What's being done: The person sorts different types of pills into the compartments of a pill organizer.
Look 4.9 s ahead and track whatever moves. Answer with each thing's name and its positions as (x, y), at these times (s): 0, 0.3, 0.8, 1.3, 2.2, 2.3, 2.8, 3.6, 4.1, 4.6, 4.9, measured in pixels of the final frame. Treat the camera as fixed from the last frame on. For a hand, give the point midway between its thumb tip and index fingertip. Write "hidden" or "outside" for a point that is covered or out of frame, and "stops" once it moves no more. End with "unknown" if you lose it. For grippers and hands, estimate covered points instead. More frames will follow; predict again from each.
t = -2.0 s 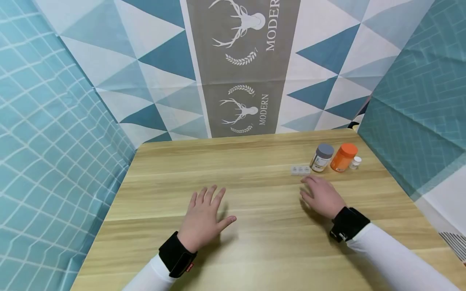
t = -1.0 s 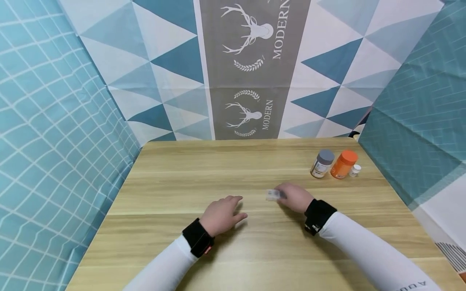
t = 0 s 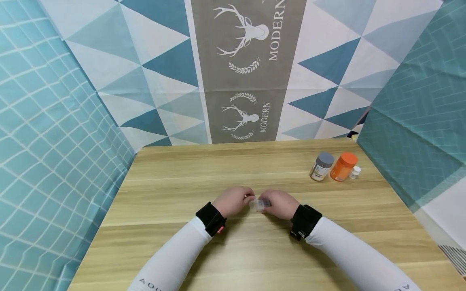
pill bottle with white label: (320, 170) (320, 170) (320, 170) (320, 170) (314, 175) (311, 182) (269, 220) (249, 216) stops
gray bottle cap with orange inside: (325, 159) (325, 159) (325, 159) (325, 159) (319, 163) (316, 171) (273, 210) (252, 207) stops
left hand: (251, 201) (249, 194) (252, 201) (244, 197) (232, 205) (233, 205) (251, 212) stops
right hand: (256, 208) (257, 208) (257, 208) (268, 191) (316, 163) (311, 171) (264, 211) (241, 211) stops

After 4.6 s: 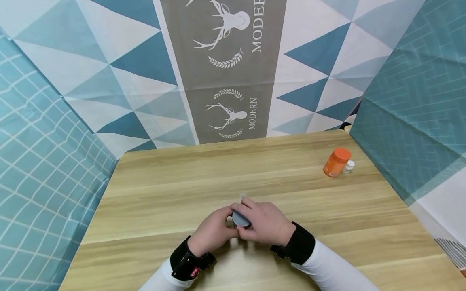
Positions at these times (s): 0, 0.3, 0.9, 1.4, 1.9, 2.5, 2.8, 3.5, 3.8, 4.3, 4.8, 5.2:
clear plastic pill organizer: (247, 209) (247, 209) (247, 209) (247, 209) (247, 209) (247, 209) (247, 209) (247, 209) (247, 209) (247, 209) (253, 211) (256, 212)
pill bottle with white label: (240, 226) (240, 224) (240, 225) (240, 224) (240, 225) (241, 224) (240, 225) (243, 223) (243, 223) (244, 223) (226, 214) (229, 207)
gray bottle cap with orange inside: (242, 217) (242, 216) (242, 217) (242, 216) (242, 216) (242, 216) (241, 217) (274, 188) stops
left hand: (240, 223) (242, 224) (241, 224) (241, 224) (241, 224) (241, 224) (240, 223) (243, 223) (243, 223) (245, 225) (228, 215) (228, 210)
right hand: (230, 221) (230, 217) (230, 220) (230, 218) (230, 218) (231, 218) (232, 219) (267, 190) (269, 197) (264, 191) (248, 209) (247, 210)

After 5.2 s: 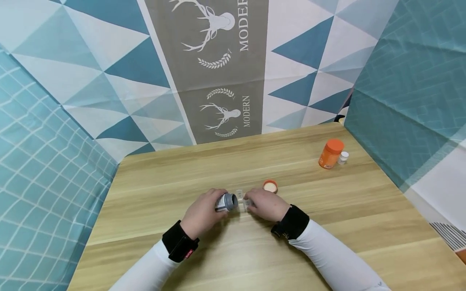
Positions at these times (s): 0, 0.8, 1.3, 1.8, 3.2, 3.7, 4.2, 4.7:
clear plastic pill organizer: (247, 205) (247, 204) (247, 204) (248, 204) (248, 204) (248, 204) (247, 203) (241, 197)
pill bottle with white label: (224, 203) (227, 201) (230, 201) (234, 199) (238, 198) (232, 200) (228, 205) (236, 216)
left hand: (223, 206) (225, 203) (227, 202) (229, 200) (230, 195) (227, 200) (225, 207) (236, 216)
right hand: (242, 206) (243, 205) (243, 205) (245, 205) (245, 205) (245, 204) (243, 201) (257, 185)

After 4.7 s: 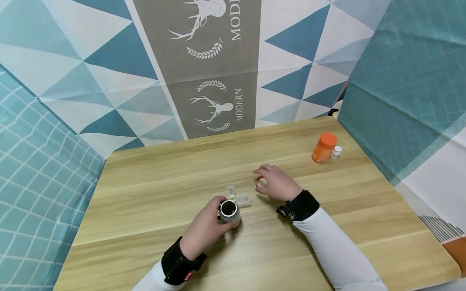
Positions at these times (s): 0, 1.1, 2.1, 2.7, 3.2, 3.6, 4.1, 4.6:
gray bottle cap with orange inside: (261, 182) (230, 197) (230, 205) (230, 206) stops
right hand: (250, 181) (228, 205) (217, 205) (223, 210) (220, 207) (219, 213) (221, 206) (219, 213)

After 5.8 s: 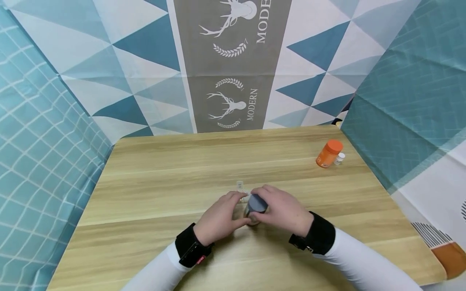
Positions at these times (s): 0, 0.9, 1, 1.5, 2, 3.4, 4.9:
clear plastic pill organizer: (245, 196) (245, 196) (245, 196) (245, 196) (245, 196) (257, 207) (260, 202)
pill bottle with white label: (253, 213) (308, 160) (308, 160) (309, 158) stops
gray bottle cap with orange inside: (258, 203) (313, 150) (314, 149) (315, 147) stops
right hand: (248, 205) (308, 149) (309, 148) (311, 146) (286, 172) (242, 197) (243, 198)

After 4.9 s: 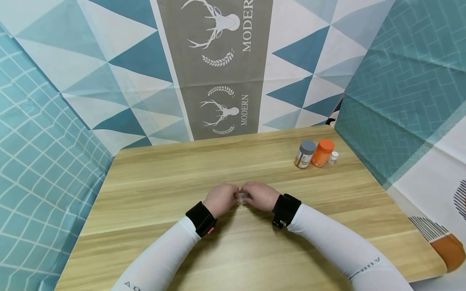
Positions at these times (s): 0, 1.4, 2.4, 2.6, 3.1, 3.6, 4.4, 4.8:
left hand: (233, 203) (231, 204) (231, 205) (230, 205) (229, 205) (230, 204) (225, 202) (221, 203)
right hand: (237, 200) (237, 199) (236, 193) (236, 189) (239, 189) (242, 186) (327, 142) (320, 144)

